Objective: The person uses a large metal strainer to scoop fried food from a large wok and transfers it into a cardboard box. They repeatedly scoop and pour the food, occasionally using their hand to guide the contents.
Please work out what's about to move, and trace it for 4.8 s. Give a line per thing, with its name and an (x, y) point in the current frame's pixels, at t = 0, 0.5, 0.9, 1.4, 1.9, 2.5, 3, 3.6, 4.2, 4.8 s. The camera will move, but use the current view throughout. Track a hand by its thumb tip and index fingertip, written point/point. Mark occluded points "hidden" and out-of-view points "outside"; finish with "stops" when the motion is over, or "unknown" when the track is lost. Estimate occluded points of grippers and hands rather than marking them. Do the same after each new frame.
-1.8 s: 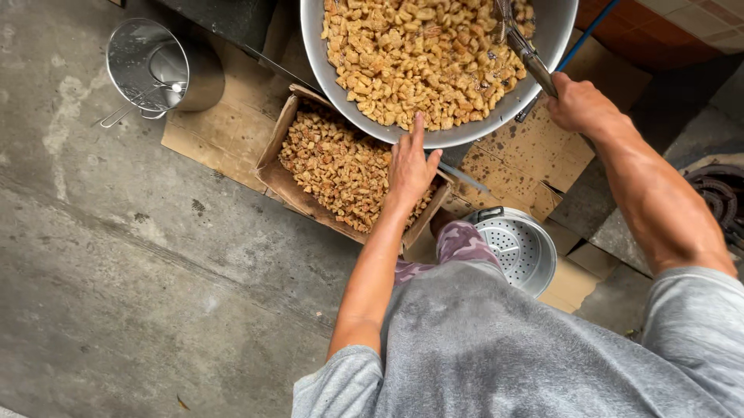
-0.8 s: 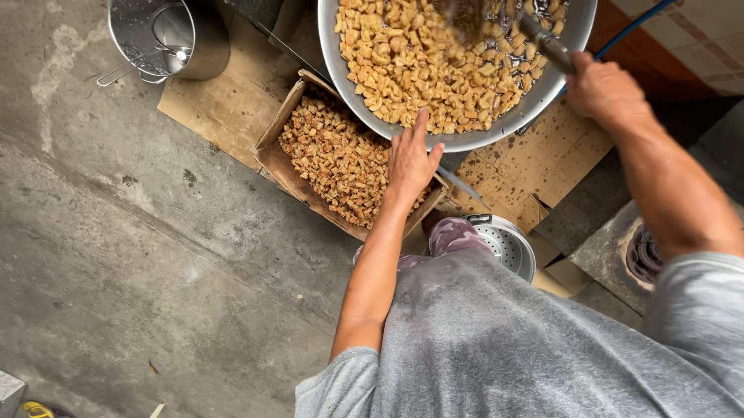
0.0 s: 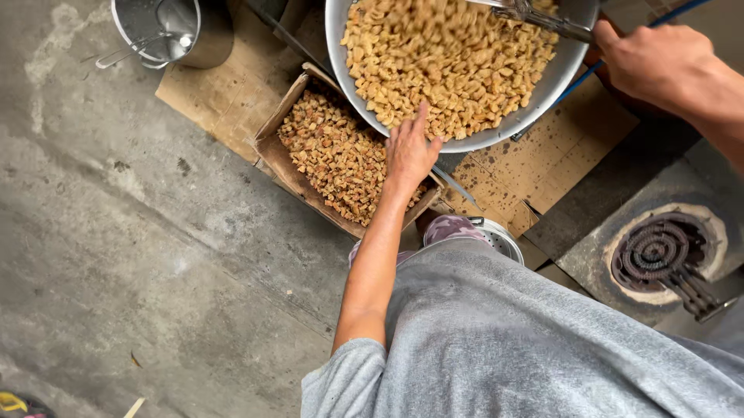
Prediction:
large wire strainer with long metal handle: (506, 9) (528, 73) (545, 48) (536, 121) (494, 109) (469, 112) (492, 159) (500, 151) (468, 156) (441, 202)
left hand: (441, 142)/(420, 105) (456, 153)/(440, 117) (467, 154)/(453, 113) (478, 214)/(476, 168) (447, 237)/(446, 186) (417, 229)/(417, 183) (410, 248)/(421, 223) (393, 238)/(418, 197) (376, 231)/(402, 190) (321, 243)/(337, 224)
right hand: (614, 54)/(616, 41) (589, 137)/(589, 122) (563, 119)/(571, 106) (503, 178)/(527, 158) (460, 165)/(474, 151) (431, 163)/(439, 156) (434, 200)/(465, 192) (429, 187)/(457, 177) (412, 182)/(432, 175) (367, 209)/(398, 216)

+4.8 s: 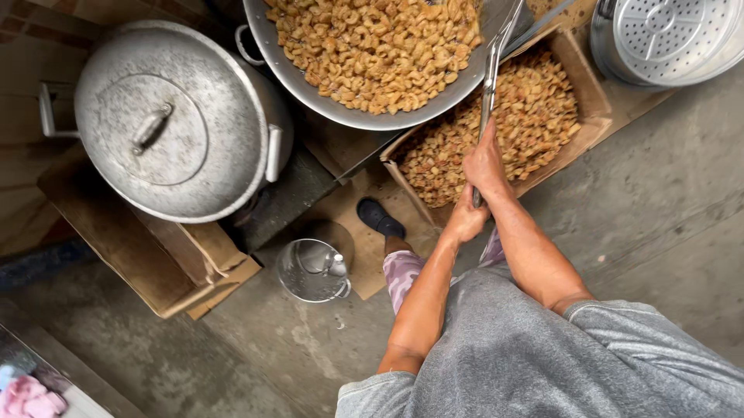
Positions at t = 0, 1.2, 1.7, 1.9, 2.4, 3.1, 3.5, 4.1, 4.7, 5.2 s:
large wire strainer with long metal handle: (493, 60) (436, 102) (504, 138) (472, 145) (458, 140) (480, 113) (490, 120) (514, 109) (508, 73) (504, 31)
left hand: (487, 206)/(478, 182) (430, 231)/(415, 190) (448, 265)/(453, 232) (415, 267)/(417, 231) (414, 290)/(411, 241) (474, 276)/(455, 225) (504, 277)/(497, 229) (489, 206)/(488, 182) (469, 181)/(451, 152) (470, 171)/(458, 141)
right hand: (473, 148)/(494, 115) (421, 172)/(431, 151) (457, 210)/(485, 191) (426, 212)/(448, 194) (414, 224)/(426, 198) (458, 210)/(462, 192) (490, 213)/(499, 188) (523, 198)/(533, 179) (533, 153)/(538, 132) (545, 98)/(551, 77)

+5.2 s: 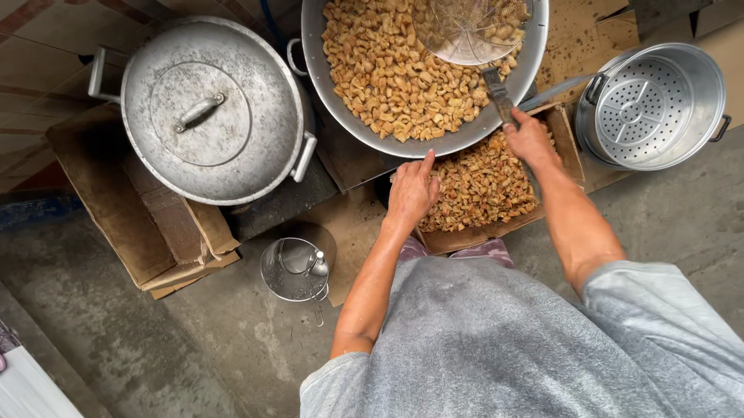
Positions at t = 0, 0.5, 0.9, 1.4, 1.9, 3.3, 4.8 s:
large wire strainer with long metal handle: (484, 60) (482, 47) (455, 36) (434, 72) (427, 70) (464, 94) (490, 62)
left hand: (436, 181)/(429, 152) (441, 168)/(434, 139) (437, 172)/(426, 145) (437, 151)/(423, 121) (431, 165)/(416, 138) (441, 160)/(430, 132) (446, 162)/(440, 130)
right hand: (511, 127)/(519, 110) (509, 106)/(513, 89) (505, 97)/(502, 78) (496, 113)/(489, 95) (493, 118)/(488, 98) (530, 148)/(523, 127) (510, 129)/(515, 113)

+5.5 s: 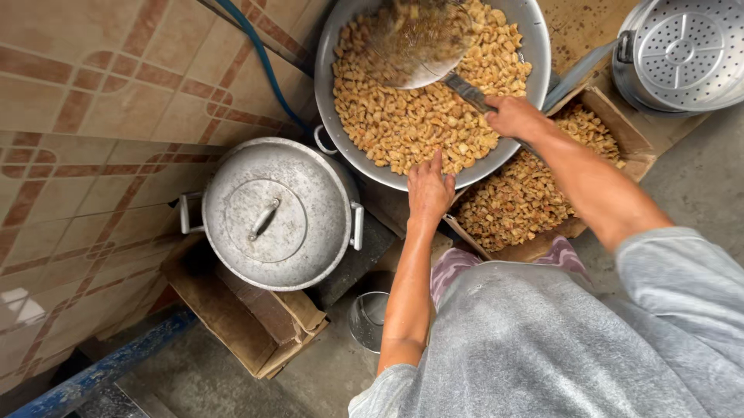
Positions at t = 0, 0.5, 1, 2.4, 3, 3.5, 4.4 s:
large wire strainer with long metal handle: (439, 67) (431, 77) (426, 83) (452, 81) (419, 109) (398, 88) (390, 50)
left hand: (451, 176)/(435, 150) (452, 177)/(435, 152) (448, 175)/(429, 151) (482, 157)/(460, 136) (500, 141)/(463, 133) (539, 110)/(501, 105) (503, 58)/(476, 63)
right hand: (483, 115)/(482, 99) (485, 123)/(483, 108) (492, 118)/(480, 102) (533, 91)/(512, 78) (473, 135)/(473, 136) (468, 114)/(460, 99) (457, 66)/(445, 55)

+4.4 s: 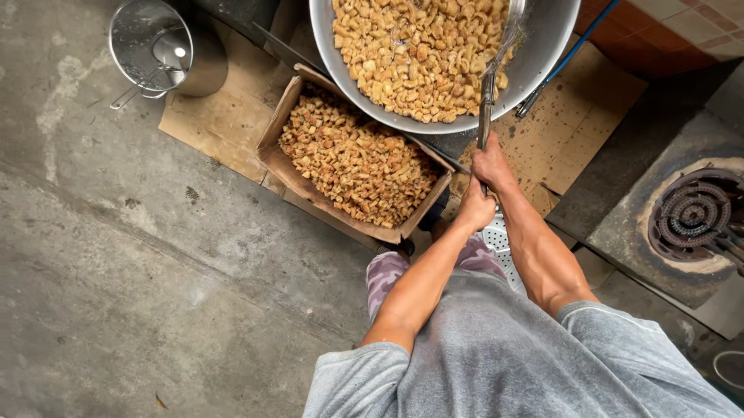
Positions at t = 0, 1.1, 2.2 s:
large wire strainer with long metal handle: (493, 67) (482, 55) (497, 36)
left hand: (491, 192)/(482, 166) (533, 196)/(508, 168) (423, 158)/(399, 126)
right hand: (476, 148)/(485, 131) (494, 152)/(500, 145) (559, 109)/(571, 95)

